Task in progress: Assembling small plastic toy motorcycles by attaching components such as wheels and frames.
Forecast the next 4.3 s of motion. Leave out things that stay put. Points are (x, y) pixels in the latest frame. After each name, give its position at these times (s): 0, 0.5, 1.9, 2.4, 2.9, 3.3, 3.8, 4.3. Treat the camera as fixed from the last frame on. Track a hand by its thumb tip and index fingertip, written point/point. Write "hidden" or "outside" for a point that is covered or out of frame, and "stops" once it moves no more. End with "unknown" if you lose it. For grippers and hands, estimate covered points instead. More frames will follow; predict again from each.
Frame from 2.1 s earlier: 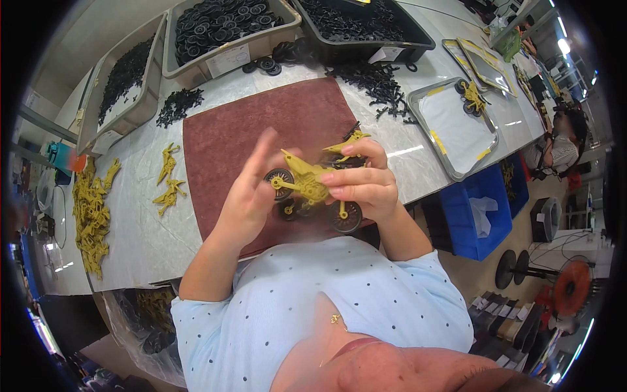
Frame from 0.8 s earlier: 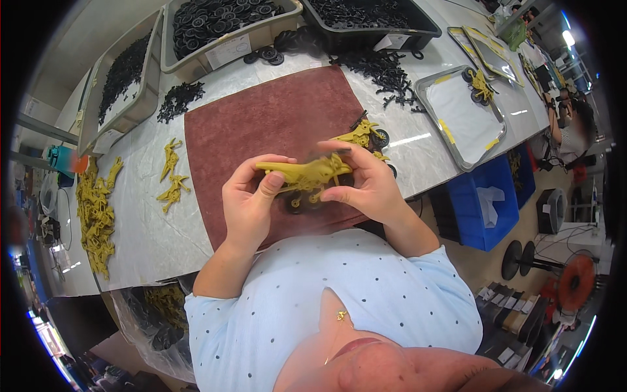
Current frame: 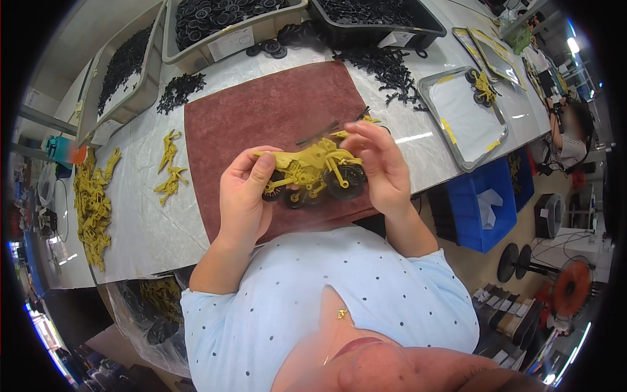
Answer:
yellow toy motorcycle: (309, 169) (323, 166) (332, 164) (335, 171) (346, 166) (347, 169) (370, 157) (450, 119)
yellow toy motorcycle: hidden hidden hidden (293, 154) (293, 154) (293, 154) (293, 154) (347, 121)
left hand: (263, 155)/(279, 153) (315, 187)/(292, 136) (316, 181)/(315, 162) (300, 209)/(308, 183) (317, 205)/(319, 150) (316, 198)/(313, 167) (337, 183)/(336, 152) (345, 131)/(338, 111)
right hand: (354, 163)/(354, 135) (331, 172)/(334, 146) (345, 157)/(339, 133) (374, 146)/(382, 127) (363, 163)/(371, 147) (355, 182)/(355, 156) (376, 165)/(374, 146) (471, 127)/(468, 121)

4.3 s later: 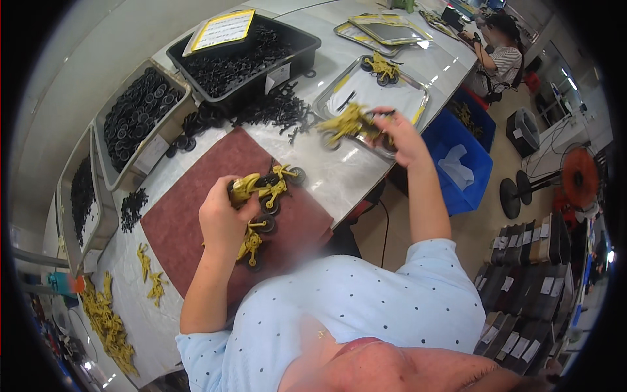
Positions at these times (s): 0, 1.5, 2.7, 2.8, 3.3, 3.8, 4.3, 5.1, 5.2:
yellow toy motorcycle: (350, 123) (378, 69) (374, 72) (376, 73) (366, 84) stops
yellow toy motorcycle: (277, 182) (277, 182) (277, 182) (277, 182) (277, 188) (262, 193) (240, 222) (243, 215) (243, 215)
yellow toy motorcycle: (247, 187) (265, 187) (221, 229) (224, 232) (241, 230) (248, 223) (248, 229) (236, 227) (242, 225)
yellow toy motorcycle: (251, 242) (251, 242) (251, 242) (251, 242) (251, 242) (238, 249) (230, 259) (205, 221) (218, 215)
left hand: (253, 194)/(239, 181) (267, 200)/(254, 183) (220, 238)/(207, 221) (228, 248)/(210, 226) (244, 251)/(228, 232) (260, 250)/(237, 221) (245, 244)/(232, 223) (225, 230)/(213, 208) (240, 223)/(225, 197)
right hand: (376, 117)/(373, 112) (352, 88)/(351, 78) (360, 87)/(389, 79) (343, 86)/(351, 65) (291, 188)/(282, 169) (276, 188)/(265, 169) (263, 214)/(250, 208) (258, 184)/(253, 173) (249, 199)/(241, 184)

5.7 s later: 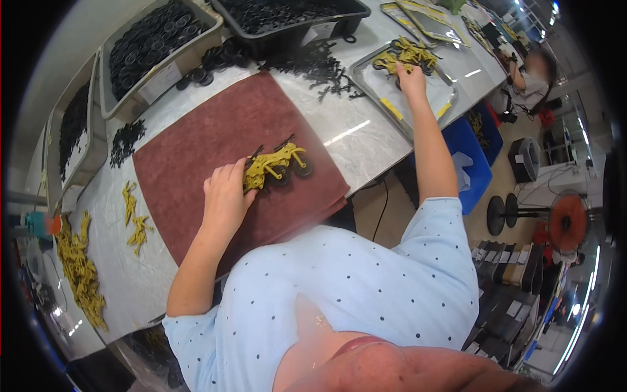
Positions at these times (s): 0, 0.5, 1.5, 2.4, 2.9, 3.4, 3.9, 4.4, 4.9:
yellow toy motorcycle: (260, 171) (239, 168) (253, 183) (254, 192) (250, 192) (270, 201) (267, 206) (260, 205) (251, 190)
yellow toy motorcycle: (394, 63) (395, 72) (379, 81) stops
left hand: (250, 193)/(244, 159) (238, 186)/(224, 166) (247, 188)/(260, 181) (267, 207)/(267, 188) (263, 208)/(264, 195) (266, 218)/(258, 197) (267, 217)/(256, 201) (265, 225)/(245, 202) (244, 197)/(235, 188)
right hand: (394, 63)/(404, 68) (394, 72)/(435, 74) (271, 190)/(267, 180) (284, 205)/(282, 197) (276, 222)/(263, 181) (276, 225)/(256, 185) (274, 217)/(268, 185) (276, 208)/(267, 178) (263, 199)/(263, 172)

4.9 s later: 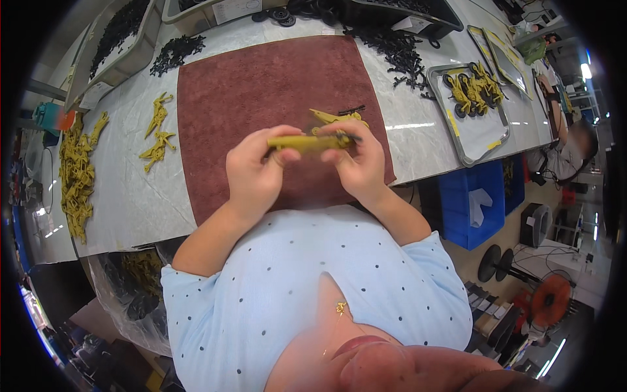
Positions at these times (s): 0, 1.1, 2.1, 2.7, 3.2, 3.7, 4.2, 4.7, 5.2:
yellow toy motorcycle: (309, 143) (314, 152) (313, 175) (307, 172) (300, 176) (298, 175) (309, 183) (309, 181) (317, 173)
left hand: (300, 148)/(292, 135) (294, 164)/(289, 144) (318, 187)/(321, 154) (324, 182)/(317, 158) (321, 179)/(314, 161) (313, 168)/(315, 153) (316, 178)/(323, 168) (328, 205)/(308, 149) (322, 196)/(318, 155)
right hand: (318, 157)/(327, 130) (343, 162)/(340, 131) (328, 187)/(333, 151) (342, 162)/(350, 144) (324, 183)/(335, 175) (324, 177)/(332, 169) (326, 184)/(334, 175) (334, 179)/(333, 153) (337, 186)/(340, 158)

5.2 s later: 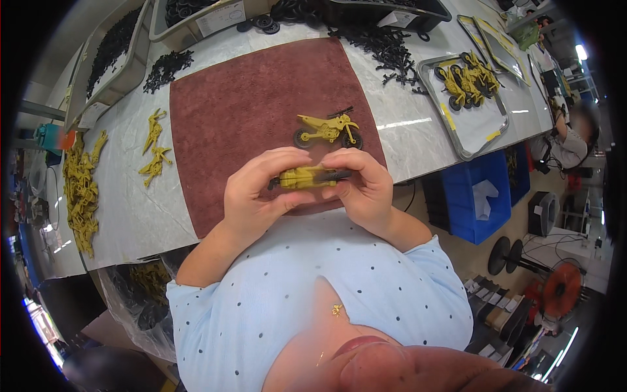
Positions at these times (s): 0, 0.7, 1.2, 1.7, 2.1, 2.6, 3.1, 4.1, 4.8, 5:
yellow toy motorcycle: (304, 178) (301, 184) (300, 180) (301, 177) (303, 172) (301, 178) (296, 163) (298, 184) (297, 180) (287, 171)
left hand: (311, 201)/(303, 161) (300, 188)/(304, 170) (300, 185)/(301, 162) (306, 195)/(291, 145) (296, 194)/(287, 166) (295, 195)/(283, 171) (283, 159)/(277, 151) (292, 200)/(291, 182) (297, 190)/(295, 171) (288, 189)/(294, 168)
right hand: (324, 190)/(325, 162) (315, 196)/(327, 176) (314, 190)/(323, 167) (315, 183)/(313, 156) (316, 177)/(313, 147) (313, 183)/(313, 158) (303, 157)/(303, 154) (340, 136)/(325, 150) (310, 183)/(316, 178) (311, 181)/(312, 176)

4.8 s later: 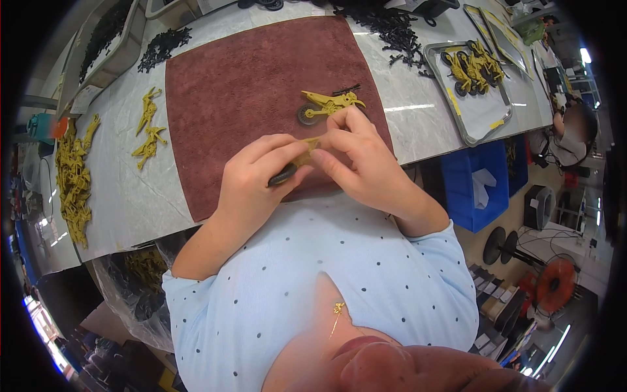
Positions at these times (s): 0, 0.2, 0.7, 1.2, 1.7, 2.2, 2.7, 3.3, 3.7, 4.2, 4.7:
yellow toy motorcycle: (302, 157) (291, 148) (295, 158) (290, 156) (298, 165) (304, 167) (301, 170) (294, 166) (290, 167) (297, 175) (297, 175)
small black plastic part: hidden hidden hidden hidden hidden hidden hidden (298, 157) (294, 165) (287, 175) (285, 173)
left hand: (302, 168)/(301, 147) (291, 166)/(299, 144) (291, 181)/(302, 154) (289, 181)/(298, 159) (305, 178)/(298, 159) (307, 183)/(306, 164) (300, 183)/(294, 163) (294, 175)/(290, 154) (292, 171)/(283, 141) (280, 186)/(286, 166) (280, 187)/(285, 167)
right hand: (316, 160)/(322, 155) (317, 158)/(317, 154) (315, 164)/(319, 158) (309, 168)/(314, 164) (319, 160)/(316, 168) (324, 163)/(324, 172) (314, 183)/(324, 141) (309, 189)/(309, 154) (306, 184)/(305, 158) (307, 190)/(304, 164) (307, 190)/(305, 166)

